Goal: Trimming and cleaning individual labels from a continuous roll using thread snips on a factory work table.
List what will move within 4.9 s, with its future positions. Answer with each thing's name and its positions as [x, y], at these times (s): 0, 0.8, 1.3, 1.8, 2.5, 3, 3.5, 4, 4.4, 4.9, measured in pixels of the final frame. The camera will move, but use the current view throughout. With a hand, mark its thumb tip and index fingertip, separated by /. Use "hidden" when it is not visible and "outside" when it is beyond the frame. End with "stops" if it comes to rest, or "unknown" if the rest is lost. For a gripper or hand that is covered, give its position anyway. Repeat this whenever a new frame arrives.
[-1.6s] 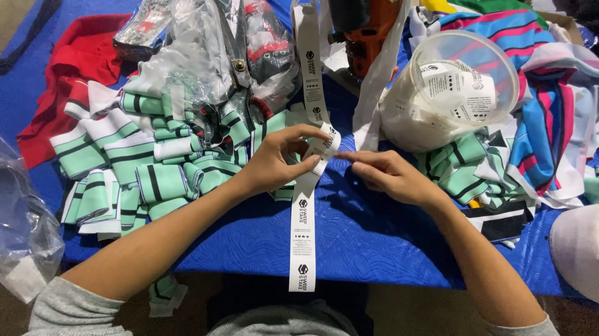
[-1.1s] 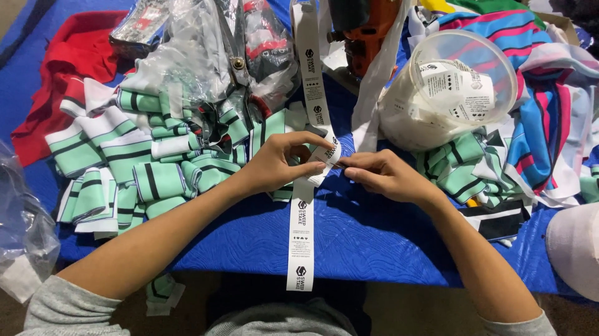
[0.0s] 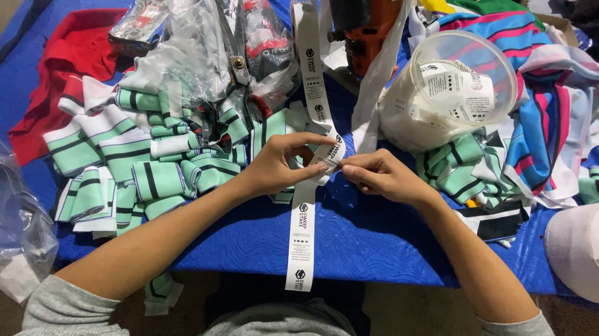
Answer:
right hand: [343, 169]/[344, 191] [341, 173]/[330, 181] [342, 175]/[327, 176] [342, 173]/[327, 176] [342, 170]/[327, 165] [344, 169]/[328, 166] [345, 168]/[333, 175] [342, 171]/[327, 175] [342, 169]/[327, 166] [345, 168]/[328, 164]

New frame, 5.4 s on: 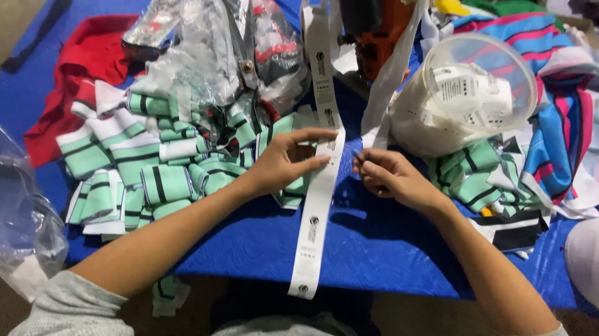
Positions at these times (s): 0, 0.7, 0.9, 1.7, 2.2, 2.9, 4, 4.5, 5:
white printed label strip: [321, 189] [318, 188] [319, 196] [318, 194] [320, 192] [328, 183] [325, 140] [316, 162] [319, 163]
red and black thread snips: [360, 163] [359, 170] [357, 174] [368, 164] [361, 169] [370, 160] [365, 166] [350, 197] [351, 171]
left hand: [329, 161]/[338, 134] [320, 146]/[318, 102] [323, 150]/[322, 106] [323, 150]/[312, 93] [312, 137]/[299, 87] [322, 149]/[315, 98] [322, 157]/[313, 101] [317, 140]/[309, 97] [324, 149]/[316, 103]
right hand: [363, 164]/[351, 170] [352, 174]/[335, 182] [349, 177]/[331, 186] [363, 166]/[340, 168] [353, 170]/[333, 178] [357, 163]/[354, 187] [363, 168]/[341, 176] [348, 199]/[323, 209] [352, 176]/[333, 185]

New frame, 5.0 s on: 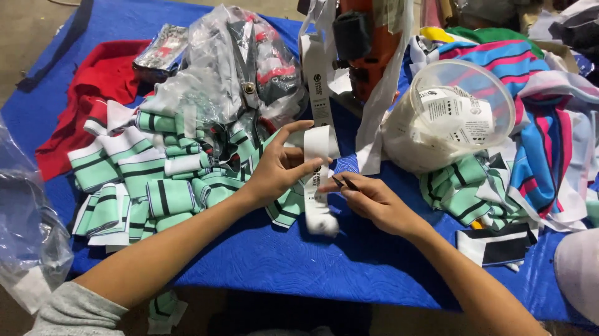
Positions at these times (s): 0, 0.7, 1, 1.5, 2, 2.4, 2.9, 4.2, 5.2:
white printed label strip: [316, 177] [327, 161] [334, 158] [310, 183] [309, 200] [319, 208] [319, 211] [320, 210] [316, 202]
red and black thread snips: [346, 185] [375, 162] [379, 156] [347, 204] [358, 188] [362, 182] [355, 187] [350, 191] [356, 181]
left hand: [321, 164]/[313, 121] [311, 158]/[315, 126] [323, 182]/[329, 134] [314, 157]/[317, 123] [324, 186]/[324, 131] [332, 193]/[337, 149] [328, 182]/[334, 168] [325, 178]/[331, 159] [320, 168]/[322, 132]
right hand: [348, 190]/[329, 198] [369, 156]/[353, 175] [377, 159]/[355, 155] [345, 205]/[324, 215] [359, 197]/[339, 201] [360, 186]/[337, 195] [356, 191]/[333, 195] [348, 196]/[328, 204] [357, 185]/[337, 193]

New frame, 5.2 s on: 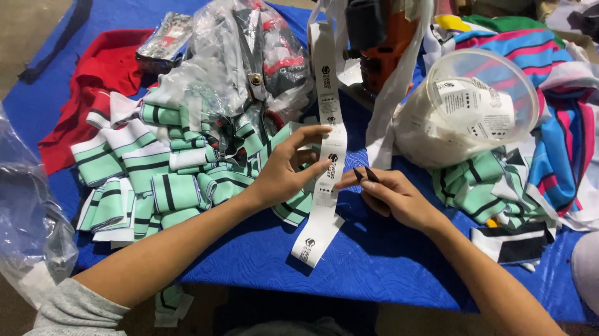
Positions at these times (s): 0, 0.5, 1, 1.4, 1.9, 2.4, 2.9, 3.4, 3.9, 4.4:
red and black thread snips: [367, 177] [377, 163] [367, 187] [351, 182] stops
left hand: [329, 164]/[332, 126] [331, 174]/[340, 153] [333, 183]/[343, 160] [336, 190]/[349, 164] stops
right hand: [368, 182]/[347, 189] [371, 162]/[370, 190] [373, 183]/[353, 182] [358, 189]/[340, 182] [353, 189]/[362, 210] [353, 187]/[372, 209] stops

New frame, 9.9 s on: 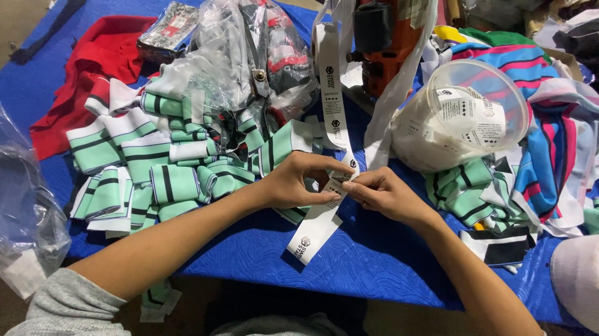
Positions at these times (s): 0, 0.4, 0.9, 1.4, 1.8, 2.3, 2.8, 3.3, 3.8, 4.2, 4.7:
white printed label strip: [320, 210] [320, 209] [320, 198] [330, 197] [345, 188] [339, 186] [339, 181] [338, 188] [354, 168] [353, 159] [357, 143]
red and black thread snips: [343, 184] [342, 183] [373, 170] [378, 179] stops
left hand: [339, 196]/[357, 168] [337, 196]/[354, 169] [333, 174]/[340, 135] [339, 174]/[344, 151] [339, 197]/[340, 192] [339, 176]/[345, 177] [345, 178]/[343, 163] [341, 165]/[337, 172] [347, 186]/[345, 183] [344, 172]/[345, 175] [333, 157]/[332, 150]
right hand: [343, 187]/[364, 209] [342, 186]/[365, 208] [356, 167]/[355, 154] [353, 175]/[357, 169] [374, 159]/[372, 153] [348, 187]/[348, 167] [353, 178]/[343, 183] [349, 186]/[367, 175] [367, 162]/[379, 141] [382, 150]/[381, 139] [391, 139]/[383, 137]

